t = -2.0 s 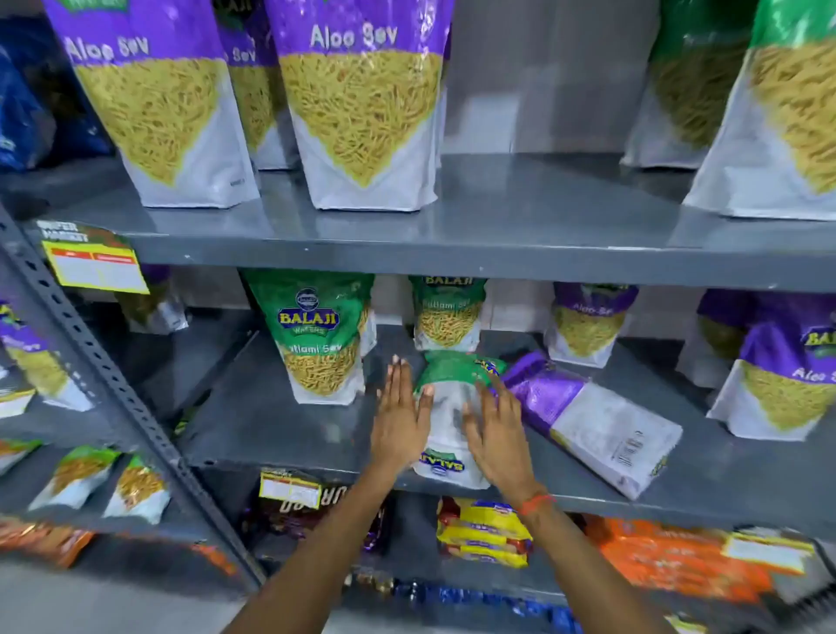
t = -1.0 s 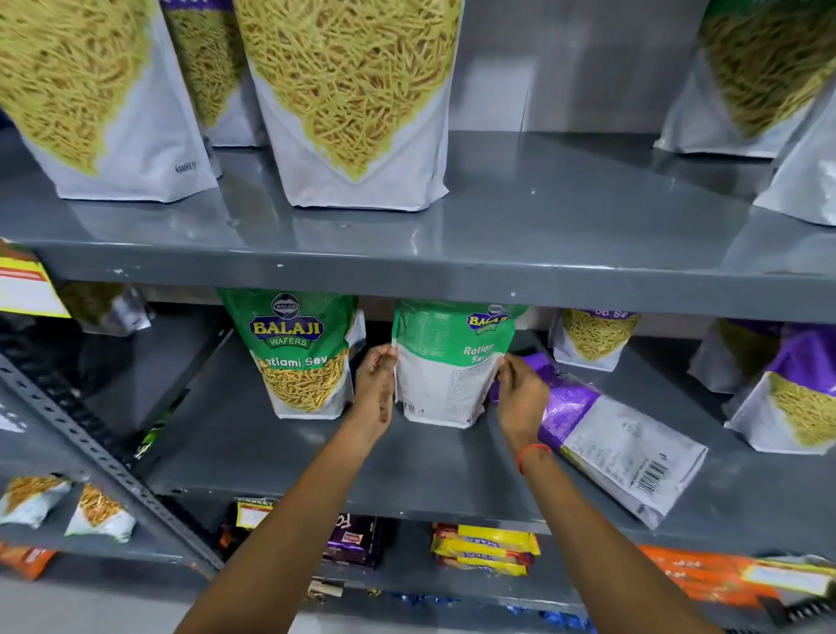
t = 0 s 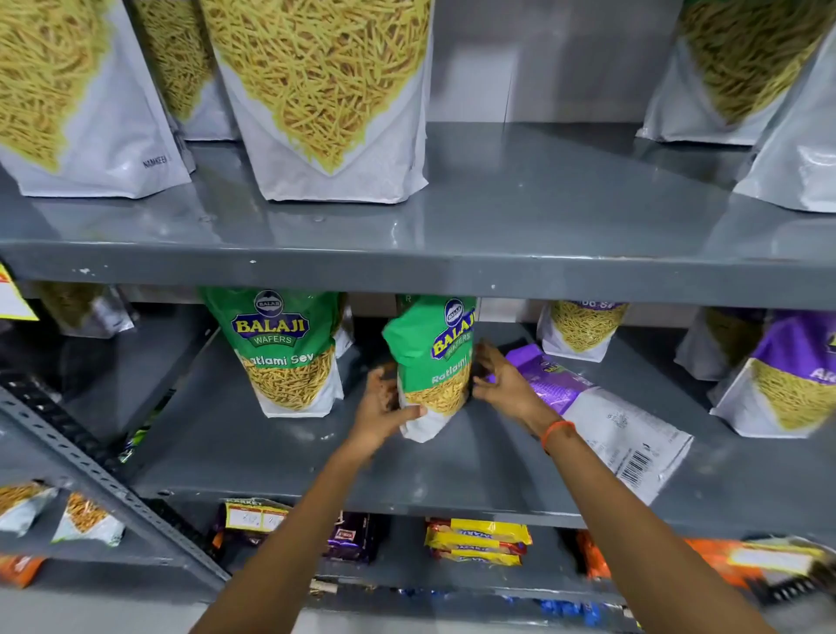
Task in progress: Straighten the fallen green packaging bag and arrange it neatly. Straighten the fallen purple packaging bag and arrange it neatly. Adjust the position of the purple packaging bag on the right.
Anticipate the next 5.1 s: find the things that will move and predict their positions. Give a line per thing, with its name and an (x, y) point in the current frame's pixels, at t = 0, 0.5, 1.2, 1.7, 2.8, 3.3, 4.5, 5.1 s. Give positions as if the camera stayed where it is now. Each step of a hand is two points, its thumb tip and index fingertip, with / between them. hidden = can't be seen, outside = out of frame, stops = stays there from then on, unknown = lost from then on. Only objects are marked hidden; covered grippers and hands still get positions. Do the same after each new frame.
purple Balaji Aloo Sev bag: (604, 424) (604, 424) (584, 430) (614, 416) (636, 371) (636, 370) (747, 374) (747, 374)
purple Balaji Aloo Sev bag: (788, 375) (788, 375) (788, 375) (788, 375) (788, 375) (788, 375) (777, 385) (794, 402)
left hand: (425, 414)/(404, 371) (396, 402)/(394, 391) (519, 435)/(525, 441) (584, 433)/(578, 431) (651, 417)/(595, 386) (593, 413)/(579, 389) (815, 481)/(783, 454) outside/(807, 467)
right hand: (471, 393)/(475, 346) (448, 407)/(464, 375) (590, 389)/(585, 391) (653, 402)/(640, 397) (654, 408)/(647, 401) (640, 429)/(657, 397) outside outside

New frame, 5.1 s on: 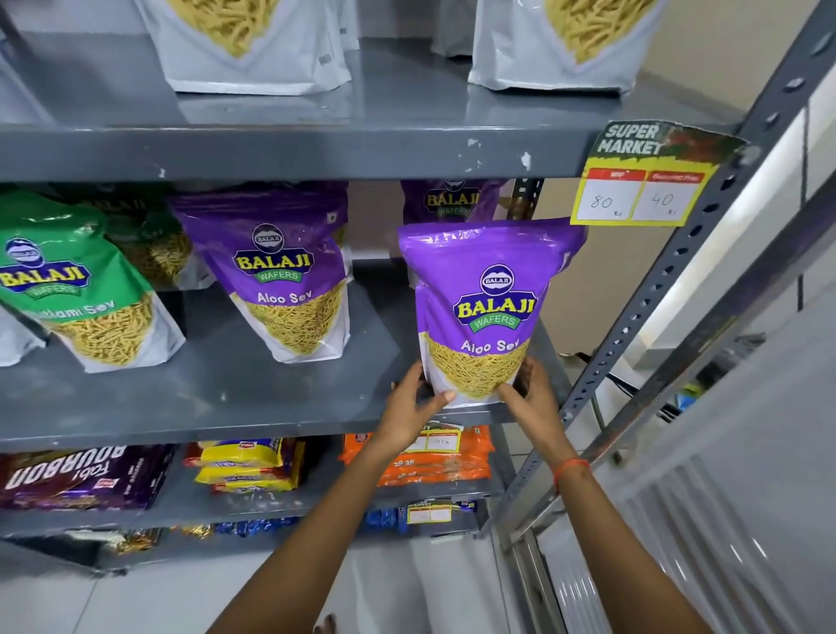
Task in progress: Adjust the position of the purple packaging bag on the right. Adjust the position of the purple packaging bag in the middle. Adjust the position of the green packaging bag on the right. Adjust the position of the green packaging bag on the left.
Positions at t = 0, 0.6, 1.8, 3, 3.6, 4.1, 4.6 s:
green Balaji Ratlami Sev bag: (72, 288) (72, 288) (72, 288) (77, 287) (79, 338) (7, 340) (7, 340)
purple Balaji Aloo Sev bag: (278, 272) (278, 272) (292, 289) (276, 326) stops
purple Balaji Aloo Sev bag: (486, 311) (532, 346) (532, 346) (532, 346) (532, 346) (532, 346) hidden
green Balaji Ratlami Sev bag: (13, 336) (13, 336) (13, 336) (13, 336) (13, 336) (13, 336) (67, 285)
left hand: (455, 393)/(439, 360) (460, 404)/(449, 364) (284, 359)/(277, 328) (67, 332)/(21, 300) (48, 422)/(60, 386) outside outside
right hand: (490, 381)/(509, 355) (539, 350)/(574, 343) (314, 312)/(317, 312) (117, 335)/(159, 301) (82, 419)/(127, 374) outside outside/(9, 301)

